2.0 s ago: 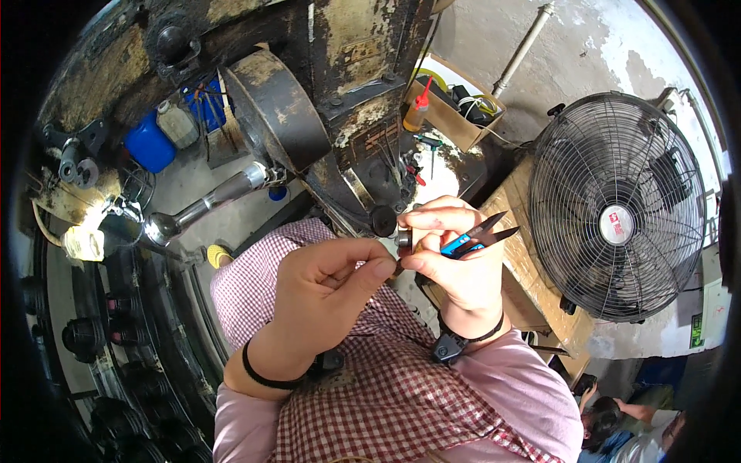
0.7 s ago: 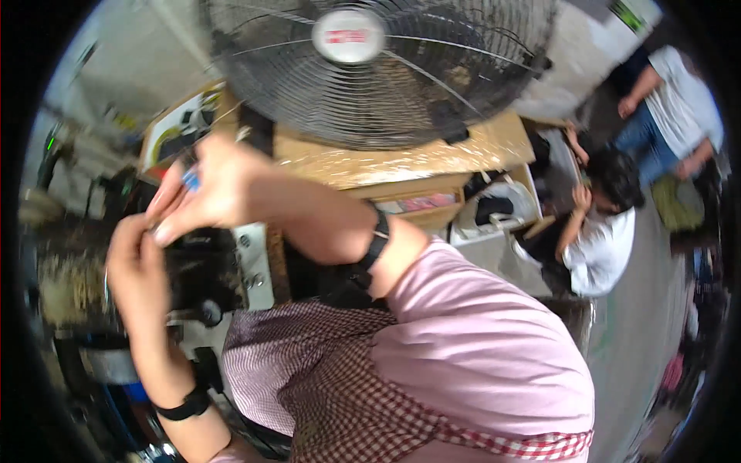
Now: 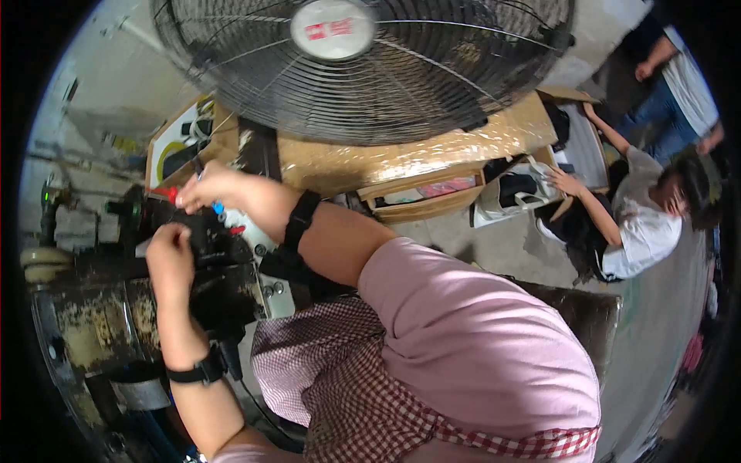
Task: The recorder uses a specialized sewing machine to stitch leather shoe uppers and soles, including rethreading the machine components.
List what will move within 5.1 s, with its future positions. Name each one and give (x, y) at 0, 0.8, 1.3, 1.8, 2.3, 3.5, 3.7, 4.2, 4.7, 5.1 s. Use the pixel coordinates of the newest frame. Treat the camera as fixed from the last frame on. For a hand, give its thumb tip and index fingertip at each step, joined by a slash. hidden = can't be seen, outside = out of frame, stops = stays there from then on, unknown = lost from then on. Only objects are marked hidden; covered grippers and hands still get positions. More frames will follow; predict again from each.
blue-handled thread snips: (208, 197) (205, 191) (211, 188) (216, 185) (208, 184) hidden hidden hidden (315, 220) (287, 292)
round metal bobbin case: hidden (187, 208) (210, 205) hidden hidden hidden hidden (288, 277) (293, 221) (282, 318)
bobbin of black thread: (260, 253) (260, 253) (260, 253) (260, 253) (260, 253) (260, 253) (260, 253) (260, 253) (265, 297) (273, 339)
left hand: (181, 233)/(180, 231) (190, 222)/(188, 221) (199, 224)/(192, 222) (188, 209)/(187, 206) (211, 224)/(203, 221) (284, 302)/(273, 287) (280, 301)/(272, 286) (288, 282)/(296, 276) (274, 251)/(261, 247) (288, 340)/(267, 333)
right hand: (179, 205)/(182, 201) (186, 203)/(189, 203) (208, 217)/(210, 213) (209, 208)/(207, 207) (202, 209)/(200, 205) (196, 233)/(206, 216) (194, 213)/(204, 207) (287, 278)/(277, 276) (295, 219)/(295, 217) (287, 323)/(277, 316)

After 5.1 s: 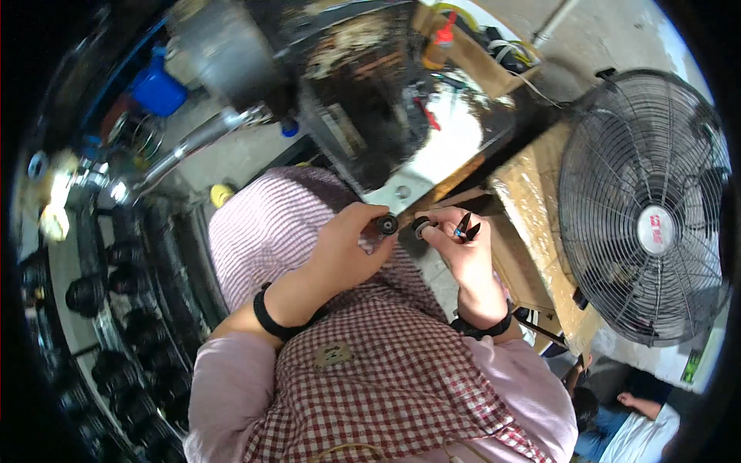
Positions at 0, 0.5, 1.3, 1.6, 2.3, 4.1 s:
blue-handled thread snips: (465, 230) (211, 237) (157, 238) (147, 214) (203, 206) (170, 236)
round metal bobbin case: (424, 228) (182, 264) (169, 284) (170, 294) (173, 267) (154, 251)
bobbin of black thread: (388, 225) (169, 266) hidden hidden hidden hidden
left hand: (389, 238)/(386, 212) (191, 267)/(160, 254) (174, 288)/(165, 273) (180, 303)/(169, 285) (182, 278)/(172, 269) (146, 279)/(139, 269)
right hand: (420, 235)/(423, 221) (188, 268)/(173, 246) (151, 263)/(155, 259) (135, 230)/(137, 230) (186, 236)/(190, 225) (157, 261)/(148, 234)

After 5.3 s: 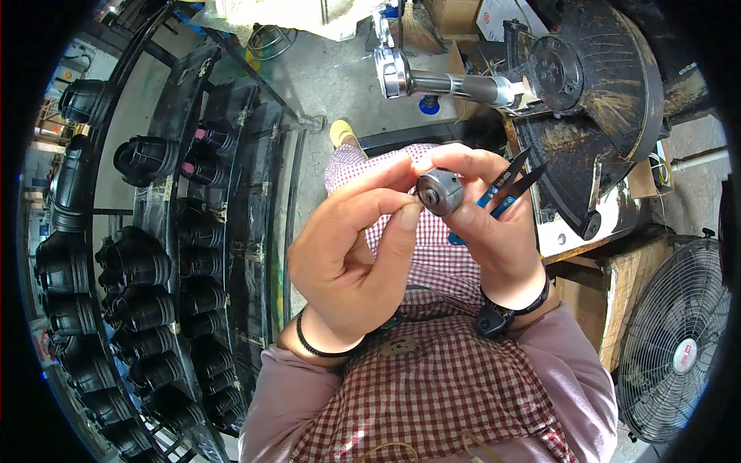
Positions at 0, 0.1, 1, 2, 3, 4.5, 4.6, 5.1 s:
blue-handled thread snips: (500, 194) (500, 196) (496, 213) (464, 279) (413, 221) (436, 243) (452, 233) (442, 243)
round metal bobbin case: (439, 192) (439, 194) (418, 203) (404, 205) (342, 194) (275, 223) (280, 229) (308, 178)
left hand: (410, 209)/(405, 193) (408, 211)/(403, 194) (402, 245)/(381, 183) (422, 226)/(395, 177) (319, 212)/(370, 184) (257, 239)/(291, 205) (261, 244)/(295, 209) (306, 190)/(322, 164)
right hand: (454, 215)/(430, 155) (450, 219)/(435, 155) (414, 235)/(413, 176) (419, 234)/(415, 215) (360, 211)/(354, 184) (400, 218)/(395, 205) (416, 211)/(413, 202) (406, 203)/(390, 190)

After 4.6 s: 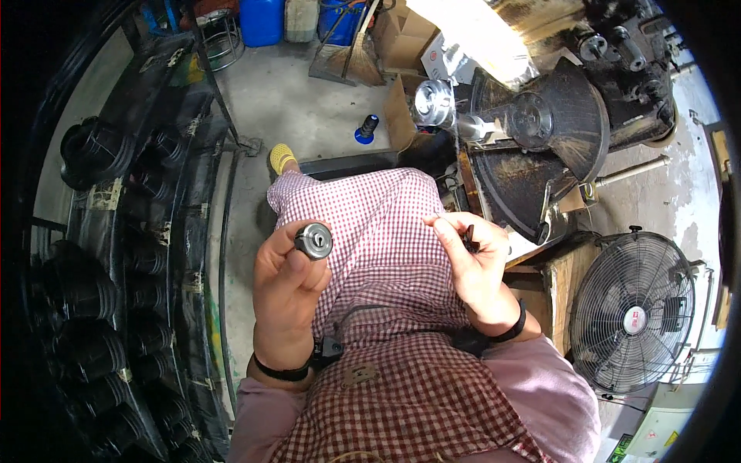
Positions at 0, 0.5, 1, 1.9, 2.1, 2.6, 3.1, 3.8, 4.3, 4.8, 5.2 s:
blue-handled thread snips: (469, 241) (494, 242) (525, 205) (463, 162) (465, 162) (468, 162) hidden hidden (413, 170) (400, 169) (390, 167)
round metal bobbin case: (314, 241) (353, 181) (472, 149) (402, 106) (418, 103) (420, 100) (428, 110) stops
left hand: (290, 259)/(318, 221) (355, 198)/(351, 176) (457, 159)/(467, 152) (409, 125)/(407, 114) (418, 127)/(414, 112) (427, 119)/(419, 113) (423, 122)/(438, 100) (357, 121)/(364, 147) (350, 142)/(354, 157) (334, 111)/(316, 154) (343, 115)/(330, 155)
right hand: (434, 224)/(432, 217) (448, 214)/(445, 202) (477, 184)/(477, 164) (432, 131)/(469, 139) (431, 133)/(462, 143) (429, 137)/(466, 141) (428, 141)/(460, 144) (457, 154)/(448, 160) (405, 163)/(398, 141) (366, 134)/(356, 130) (391, 145)/(368, 139)

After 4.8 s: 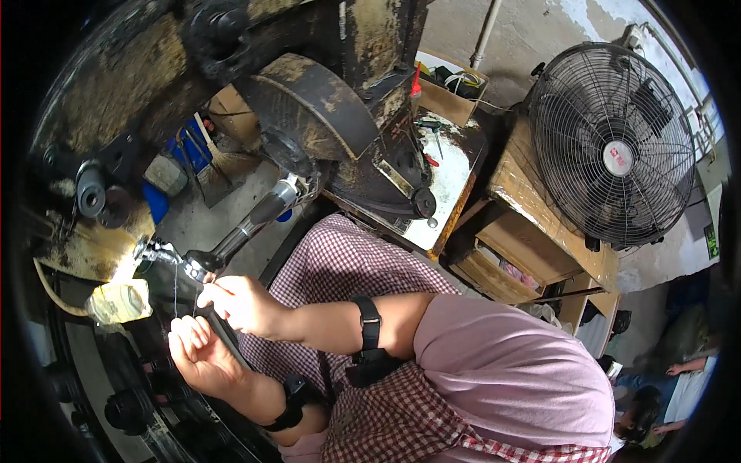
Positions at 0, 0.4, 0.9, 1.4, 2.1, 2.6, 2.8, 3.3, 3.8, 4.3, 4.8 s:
blue-handled thread snips: (238, 312) (237, 313) (237, 305) (331, 213) (455, 110) (419, 161) (398, 191) (331, 288) (218, 316) (215, 309) (236, 312)
oil bottle with red nozzle: (415, 98) (415, 98) (415, 98) (415, 98) (415, 98) (421, 102) (449, 96) (308, 339) (182, 365) (175, 349) (205, 350)
left hand: (173, 333)/(192, 358) (175, 335)/(193, 357) (174, 333)/(193, 356) (213, 333)/(225, 336) (328, 324)/(322, 316) (332, 320)/(327, 311) (332, 319)/(327, 311) (338, 370)/(279, 318) (185, 393)/(156, 382) (173, 375)/(146, 359) (210, 373)/(188, 355)
right hand: (212, 303)/(205, 306) (220, 304)/(210, 311) (221, 290)/(210, 298) (336, 348)/(332, 347) (444, 125)/(439, 128) (421, 94)/(430, 91) (462, 80)/(466, 72) (304, 302)/(298, 295) (204, 332)/(201, 329) (203, 322)/(196, 320) (220, 323)/(221, 324)

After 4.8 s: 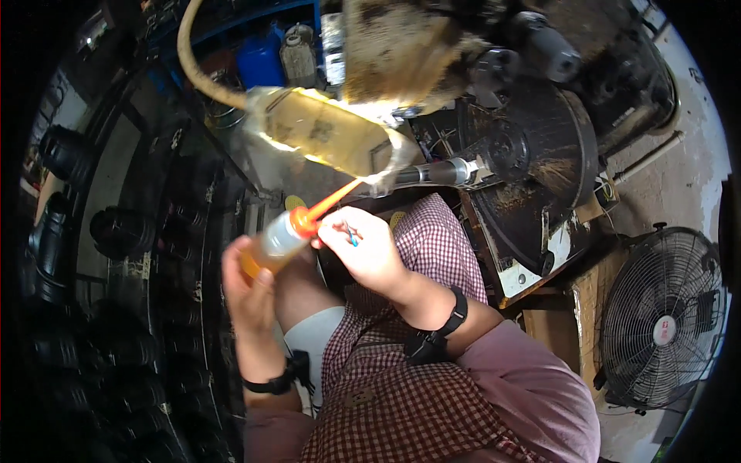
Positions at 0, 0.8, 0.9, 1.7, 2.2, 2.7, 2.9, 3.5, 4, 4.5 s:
blue-handled thread snips: (348, 234) (601, 190) (585, 184) hidden hidden (401, 253) (407, 263) (401, 263) (396, 263) (373, 278)
oil bottle with red nozzle: (278, 243) (586, 189) (572, 178) hidden hidden hidden hidden hidden hidden hidden
black leather shoe: hidden hidden hidden (39, 263) (69, 262) (309, 280) (316, 279) (306, 300) (323, 315) (298, 293)
left hand: (267, 268)/(247, 233) (370, 323)/(371, 312) (374, 322)/(373, 310) (68, 310)/(61, 296) (78, 315)/(52, 277) (340, 338)/(288, 282) (343, 341)/(296, 282) (309, 322)/(308, 276) (304, 349)/(326, 315) (327, 351)/(261, 299)
right hand: (323, 232)/(321, 233) (595, 191)/(601, 190) (582, 182)/(589, 178) (583, 243)/(586, 244) (395, 307)/(375, 289) (374, 260)/(359, 243) (384, 265)/(366, 254) (365, 276)/(357, 221) (372, 287)/(370, 249) (364, 285)/(371, 269)

